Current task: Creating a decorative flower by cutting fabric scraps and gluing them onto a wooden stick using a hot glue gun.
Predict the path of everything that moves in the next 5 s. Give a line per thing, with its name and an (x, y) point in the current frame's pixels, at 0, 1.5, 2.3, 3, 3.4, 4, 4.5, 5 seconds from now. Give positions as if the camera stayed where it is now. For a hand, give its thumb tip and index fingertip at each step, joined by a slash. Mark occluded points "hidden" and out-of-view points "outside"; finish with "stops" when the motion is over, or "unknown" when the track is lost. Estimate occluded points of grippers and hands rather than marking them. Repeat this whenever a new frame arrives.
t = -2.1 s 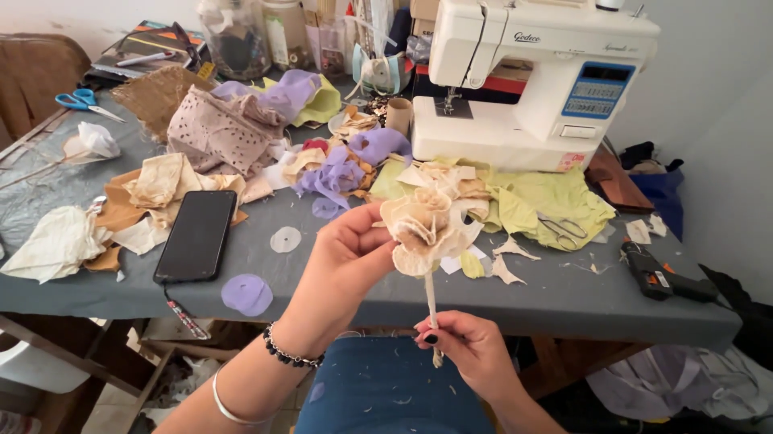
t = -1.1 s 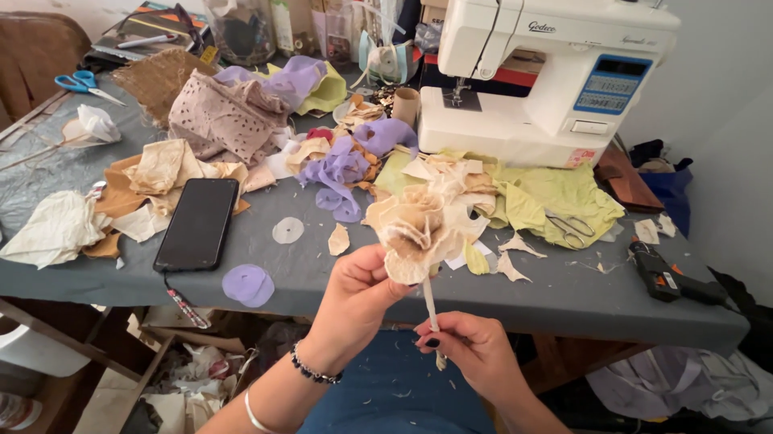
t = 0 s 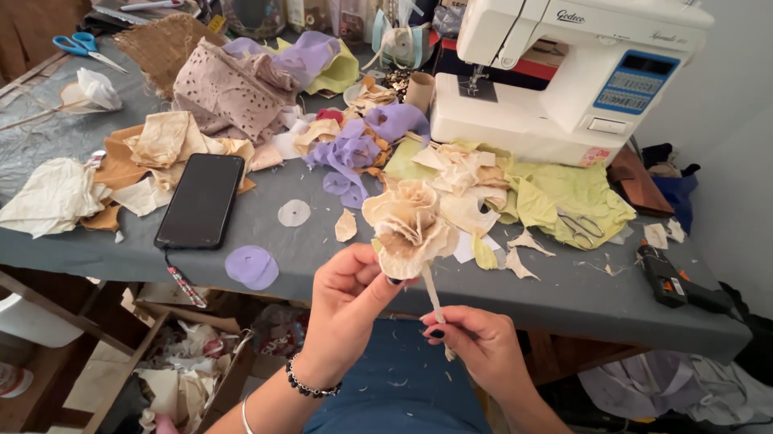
cream fabric flower on a stick: (408, 236) (388, 251) (380, 255) (373, 258) (372, 257) (365, 269) (405, 289) (412, 290)
left hand: (396, 276)/(398, 268) (397, 297)/(412, 282) (397, 335)/(419, 284) (348, 275)/(352, 261) (375, 292)/(379, 263) (389, 305)/(390, 275) (403, 334)/(407, 287) (415, 299)/(408, 273)
right hand: (438, 326)/(426, 320) (421, 343)/(408, 342) (418, 352)/(406, 354) (421, 343)/(407, 338) (416, 347)/(402, 341) (412, 350)/(407, 313) (437, 316)/(440, 304) (443, 316)/(448, 302)

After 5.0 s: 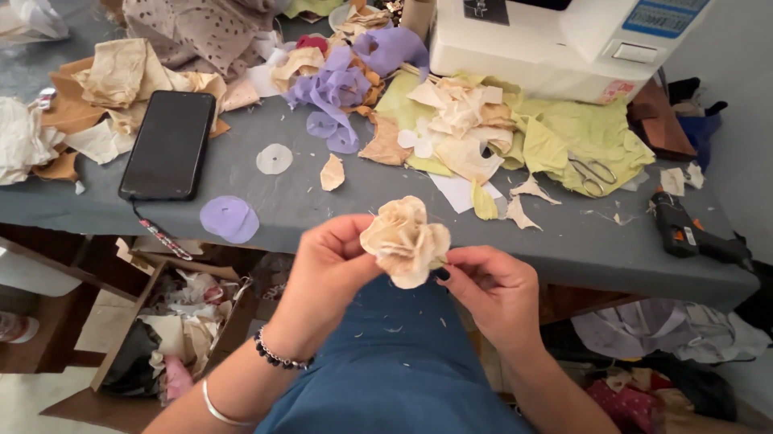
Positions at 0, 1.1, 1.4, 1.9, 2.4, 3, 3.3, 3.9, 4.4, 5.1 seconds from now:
cream fabric flower on a stick: (406, 245) (412, 226) (422, 224) (398, 234) (375, 219) (370, 225) (368, 226) (376, 227) (373, 230) (386, 222)
left hand: (408, 256)/(401, 226) (398, 243)/(379, 203) (403, 256)/(387, 209) (412, 271)/(407, 236) (395, 260)/(386, 227) (406, 273)/(402, 248) (402, 262)/(402, 250) (375, 247)/(380, 235) (366, 241)/(360, 225) (332, 235)/(331, 215)
right hand: (440, 271)/(445, 257) (437, 266)/(439, 250) (446, 266)/(443, 250) (429, 282)/(428, 270) (421, 292)/(413, 274) (414, 297)/(410, 288) (409, 295)/(406, 287) stops

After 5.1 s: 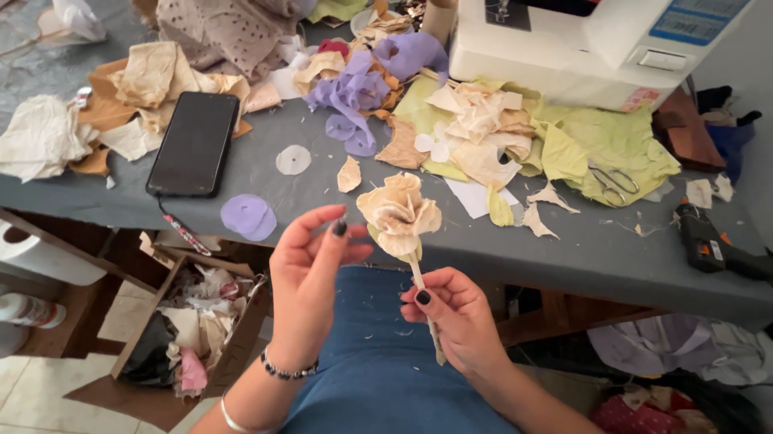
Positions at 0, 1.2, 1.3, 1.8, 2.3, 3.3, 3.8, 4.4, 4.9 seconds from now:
cream fabric flower on a stick: (401, 223) (431, 148) stops
small green fabric leaf: (499, 209) (509, 190) (515, 197) (539, 250) (648, 240) (633, 244) stops
black hot glue gun: (714, 247) (714, 247) (714, 247) (714, 247) (714, 247) (709, 292) (697, 287) stops
left hand: (347, 234)/(347, 214) (411, 194)/(404, 198) (409, 195)/(403, 198) (537, 272)/(536, 263) (623, 238)/(628, 233) (605, 239)/(595, 244) (605, 240)/(599, 248) stops
right hand: (421, 295)/(417, 286) (517, 205)/(518, 209) (526, 199)/(526, 201) (559, 277)/(564, 278) (757, 271)/(761, 221) (701, 303)/(696, 288) (693, 294)/(697, 296) (696, 293)/(708, 302) (696, 291)/(705, 301)

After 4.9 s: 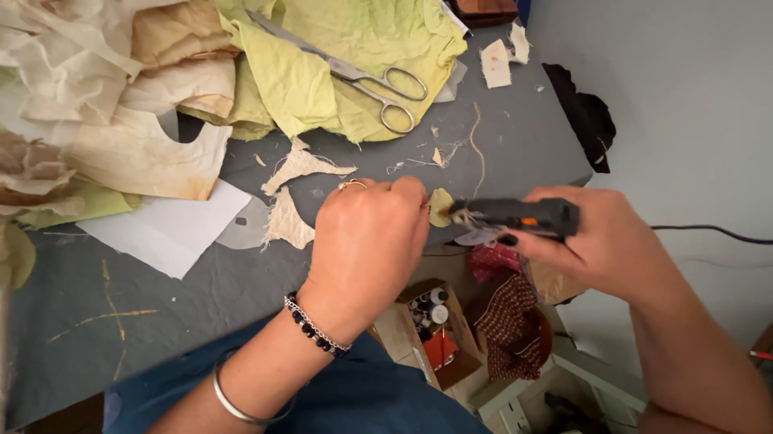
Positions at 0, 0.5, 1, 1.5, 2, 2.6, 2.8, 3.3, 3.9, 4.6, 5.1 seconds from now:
cream fabric flower on a stick: (27, 183) (27, 183) (27, 183) (27, 183) (27, 183) (6, 182) outside (131, 318) (122, 337) (119, 333) (124, 321)
small green fabric leaf: (440, 207) (445, 208) (444, 209) (405, 370) outside (172, 320) (181, 330) (186, 331) hidden hidden hidden
black hot glue gun: (517, 217) (532, 222) (559, 226) (510, 158) stops
left hand: (403, 204)/(397, 228) (409, 203)/(398, 226) (413, 201)/(401, 222) (370, 376)/(386, 358) outside (0, 344)/outside outside outside outside outside outside
right hand: (515, 239)/(526, 238) (526, 244)/(538, 244) (556, 250)/(559, 242) (537, 204)/(513, 159) outside (189, 326)/(201, 318) (210, 327)/(225, 331) (186, 395)/(203, 398) outside outside/(96, 366) (132, 433)/(97, 372)

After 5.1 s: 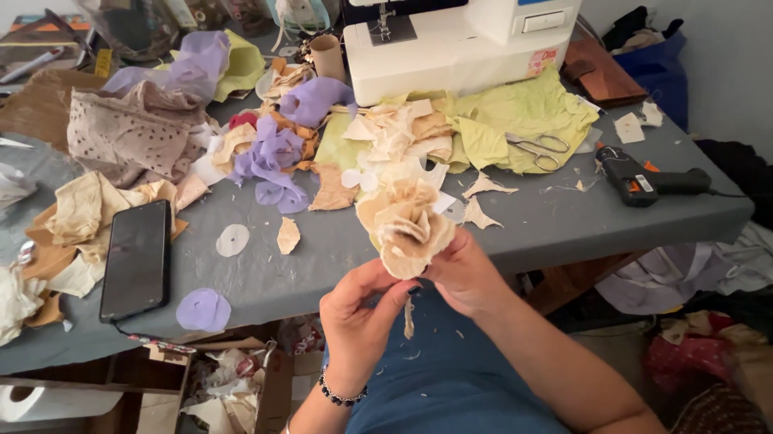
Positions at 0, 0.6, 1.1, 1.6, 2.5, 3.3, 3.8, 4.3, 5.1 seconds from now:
cream fabric flower on a stick: (407, 230) (400, 232) (409, 233) (413, 234) (406, 241) (519, 193) (564, 154) (608, 160) (606, 163)
small green fabric leaf: hidden hidden hidden hidden hidden (522, 231) (566, 191) (601, 197) (598, 202)
black hot glue gun: (638, 178) (638, 178) (638, 178) (638, 178) (638, 178) (638, 178) (697, 208) (699, 254) (700, 261)
left hand: (412, 287)/(396, 265) (402, 289)/(396, 272) (402, 291)/(398, 276) (406, 287)/(400, 275) (406, 292)/(393, 272) (527, 263)/(522, 255) (573, 230)/(566, 222) (605, 242)/(597, 231) (602, 244)/(595, 233)
right hand: (416, 262)/(402, 240) (423, 265)/(406, 247) (416, 274)/(400, 265) (416, 275)/(398, 260) (411, 282)/(401, 257) (693, 201)/(662, 153) (714, 231)/(694, 184) (688, 274)/(690, 237) (688, 285)/(693, 242)

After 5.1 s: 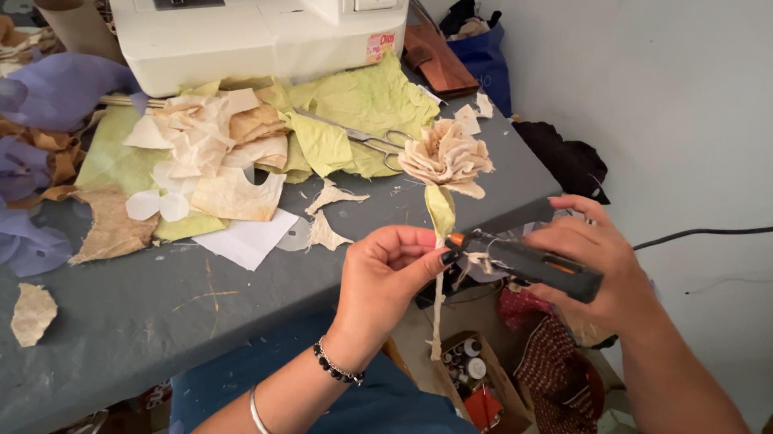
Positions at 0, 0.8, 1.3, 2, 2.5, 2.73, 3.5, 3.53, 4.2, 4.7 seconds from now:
cream fabric flower on a stick: (444, 165) (445, 173) (452, 179) (454, 184) (449, 183) (449, 184) (449, 191) (448, 191) (380, 213) (249, 240)
small green fabric leaf: (441, 210) (442, 218) (450, 230) (445, 226) (441, 227) (441, 225) (438, 233) (437, 233) (387, 252) hidden
black hot glue gun: (531, 264) (531, 270) (538, 277) (516, 303) (524, 309) (520, 304) (509, 312) (509, 313) (519, 224) (473, 191)
left hand: (449, 257)/(441, 244) (446, 264)/(438, 251) (446, 272)/(442, 256) (445, 271)/(439, 260) (444, 271)/(438, 259) (442, 270)/(436, 257) (440, 271)/(435, 258) (439, 271)/(434, 257) (385, 280)/(381, 271) (284, 313)/(286, 301)
right hand: (524, 286)/(525, 243) (526, 293)/(527, 250) (532, 301)/(530, 255) (514, 289)/(523, 267) (534, 280)/(532, 273) (528, 280)/(530, 271) (530, 278)/(525, 273) (530, 278)/(525, 276) (530, 258)/(525, 208) (402, 276)/(382, 247)

